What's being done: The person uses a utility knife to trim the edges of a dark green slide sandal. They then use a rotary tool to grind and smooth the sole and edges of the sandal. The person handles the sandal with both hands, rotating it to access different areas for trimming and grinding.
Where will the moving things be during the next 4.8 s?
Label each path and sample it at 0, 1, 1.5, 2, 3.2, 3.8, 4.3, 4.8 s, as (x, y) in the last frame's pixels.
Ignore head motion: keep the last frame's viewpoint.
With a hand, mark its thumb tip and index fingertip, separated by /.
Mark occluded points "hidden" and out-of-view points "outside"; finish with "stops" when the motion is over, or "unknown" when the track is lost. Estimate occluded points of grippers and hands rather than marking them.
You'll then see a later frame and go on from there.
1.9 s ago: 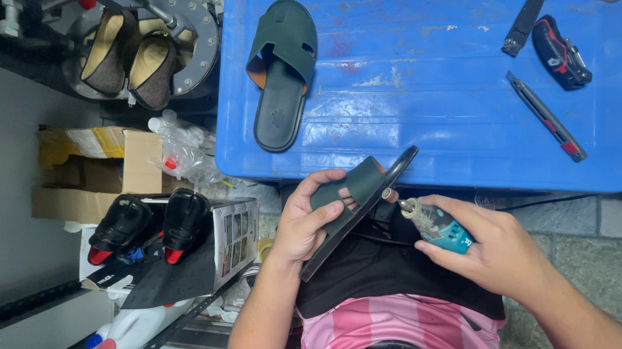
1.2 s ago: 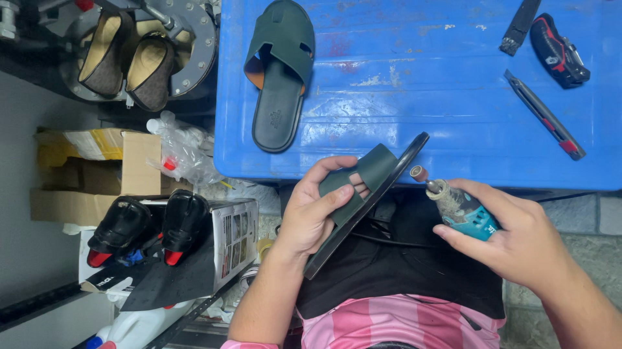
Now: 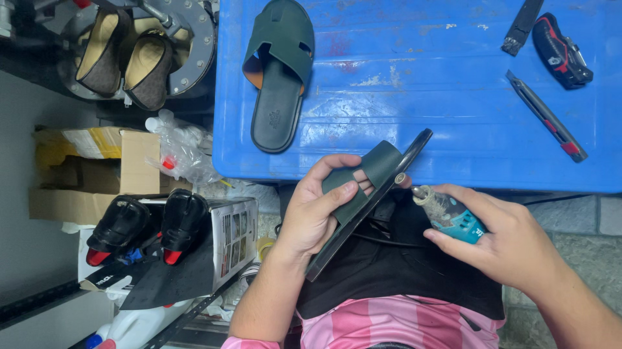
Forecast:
dark green slide sandal: (368, 196) (373, 179) (377, 179) (376, 179) stops
teal rotary tool: (450, 216) (468, 206) (461, 200) (455, 204) (449, 210) (446, 206) (440, 210) (427, 222)
left hand: (353, 185)/(357, 160) (359, 165)/(364, 139) (365, 162)/(371, 136) (364, 162)/(372, 138) (361, 159)/(367, 135) (359, 157)/(364, 135) stops
right hand: (433, 237)/(444, 189) (448, 225)/(462, 175) (441, 219)/(457, 170) (436, 226)/(448, 177) (431, 227)/(442, 180) (428, 223)/(439, 176) (423, 226)/(432, 180) (413, 241)/(418, 194)

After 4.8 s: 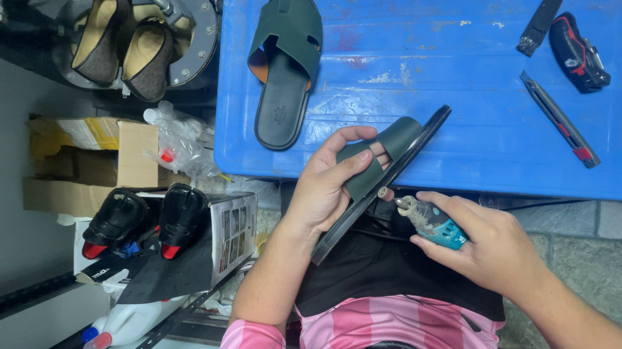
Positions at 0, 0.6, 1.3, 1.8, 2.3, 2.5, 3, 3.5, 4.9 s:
dark green slide sandal: (380, 175) (390, 159) (391, 154) (390, 157) (390, 156) (390, 155) (391, 156) (392, 156) (395, 145)
teal rotary tool: (432, 224) (463, 212) (447, 200) (444, 199) (434, 212) (434, 211) (428, 222) (440, 209) (441, 213)
left hand: (365, 154)/(371, 132) (361, 137)/(366, 115) (374, 138)/(371, 110) (374, 139)/(371, 112) (373, 139)/(370, 111) (372, 139)/(370, 112) (373, 139)/(371, 112) (374, 139)/(370, 113) (379, 131)/(375, 105)
right hand: (418, 242)/(425, 195) (442, 232)/(455, 180) (430, 219)/(442, 171) (428, 219)/(439, 172) (418, 232)/(427, 184) (418, 231)/(426, 182) (412, 241)/(418, 193) (422, 227)/(434, 179) (425, 230)/(433, 183)

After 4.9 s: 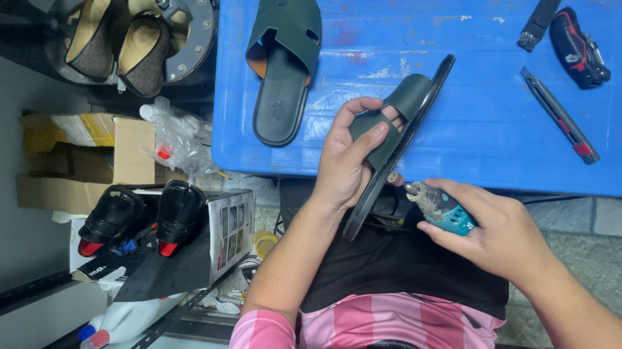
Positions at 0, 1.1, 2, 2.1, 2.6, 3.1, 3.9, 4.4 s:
dark green slide sandal: (397, 142) (396, 139) (395, 138) (394, 139) (396, 131) stops
teal rotary tool: (442, 210) (428, 224) (425, 223) (422, 224) (429, 223) (427, 218) (415, 234) (417, 232)
left hand: (380, 128)/(377, 102) (377, 123)/(374, 102) (376, 121)/(371, 102) (376, 122)/(371, 101) (380, 111)/(376, 90) stops
right hand: (425, 228)/(434, 181) (412, 243)/(417, 195) (407, 240)/(414, 193) (404, 243)/(412, 196) (410, 243)/(417, 195) (411, 236)/(416, 189) (402, 253)/(400, 205) (400, 247)/(401, 200)

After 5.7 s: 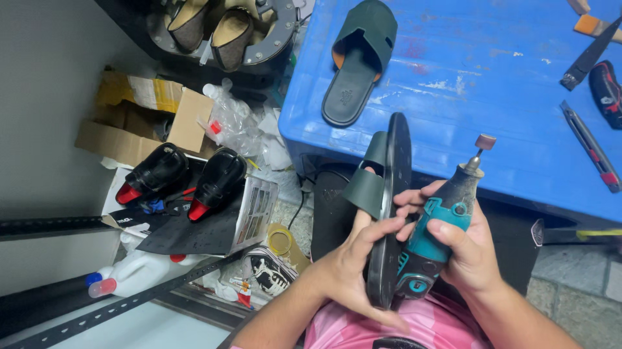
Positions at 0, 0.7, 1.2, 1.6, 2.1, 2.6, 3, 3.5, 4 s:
dark green slide sandal: (386, 204) (355, 220) (356, 222) (374, 215) (396, 207) (386, 206) (366, 211) stops
teal rotary tool: (439, 225) (426, 228) (414, 223) (480, 216) (453, 239) (446, 246) (435, 243) (428, 236) (426, 234)
left hand: (402, 340)/(393, 219) (384, 308)/(357, 220) (388, 271)/(367, 200) (373, 258)/(371, 195) (392, 245)/(401, 188) (380, 244)/(391, 189) (362, 246)/(378, 192) stops
right hand: (433, 223)/(428, 188) (424, 217)/(412, 185) (404, 213)/(398, 184) (457, 232)/(454, 197) (428, 260)/(435, 225) (425, 268)/(427, 227) (417, 262)/(419, 222) (410, 257)/(410, 220) (409, 257)/(407, 218)

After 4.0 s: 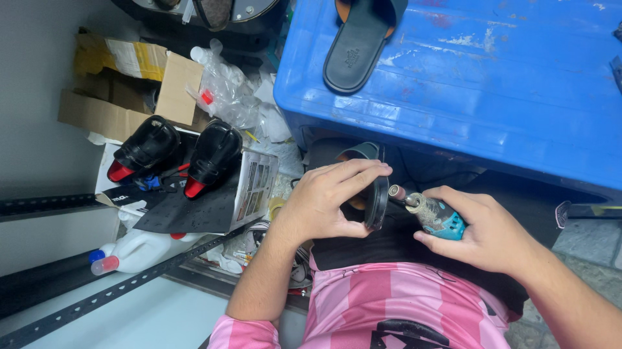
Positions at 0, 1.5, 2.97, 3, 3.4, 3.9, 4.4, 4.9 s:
dark green slide sandal: (372, 191) (374, 189) (384, 186) (384, 186) (383, 184) (392, 179) stops
teal rotary tool: (438, 217) (440, 214) (455, 207) (455, 207) (467, 206) (470, 201) (463, 198) (458, 204)
left hand: (370, 226)/(387, 170) (372, 226)/(387, 167) (382, 220)/(403, 156) (382, 220)/(403, 156) (384, 217)/(402, 153) (393, 212)/(413, 150) stops
right hand: (419, 241)/(418, 200) (422, 236)/(421, 197) (435, 229)/(439, 186) (435, 229)/(439, 186) (441, 231)/(445, 191) (448, 224)/(458, 182) (443, 220)/(450, 178) (440, 225)/(446, 183)

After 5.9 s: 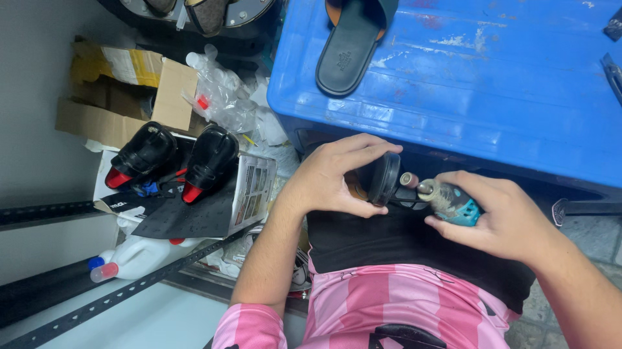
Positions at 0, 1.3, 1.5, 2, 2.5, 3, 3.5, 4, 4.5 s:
dark green slide sandal: (379, 179) (385, 174) (386, 174) (389, 171) (391, 165) stops
teal rotary tool: (451, 204) (465, 193) (467, 192) (468, 188) (486, 184) (472, 184) (466, 187) (465, 190) (468, 182)
left hand: (382, 214)/(398, 148) (388, 210)/(402, 140) (389, 210)/(404, 139) (393, 208)/(408, 136) (396, 198)/(409, 128) (392, 201)/(409, 133) (392, 202)/(411, 133) (391, 203)/(410, 134) (393, 199)/(414, 124)
right hand: (433, 226)/(436, 185) (445, 216)/(451, 172) (445, 216)/(452, 171) (443, 212)/(454, 169) (462, 206)/(480, 161) (453, 205)/(460, 160) (447, 209)/(456, 166) (443, 211)/(454, 168) (447, 204)/(456, 162)

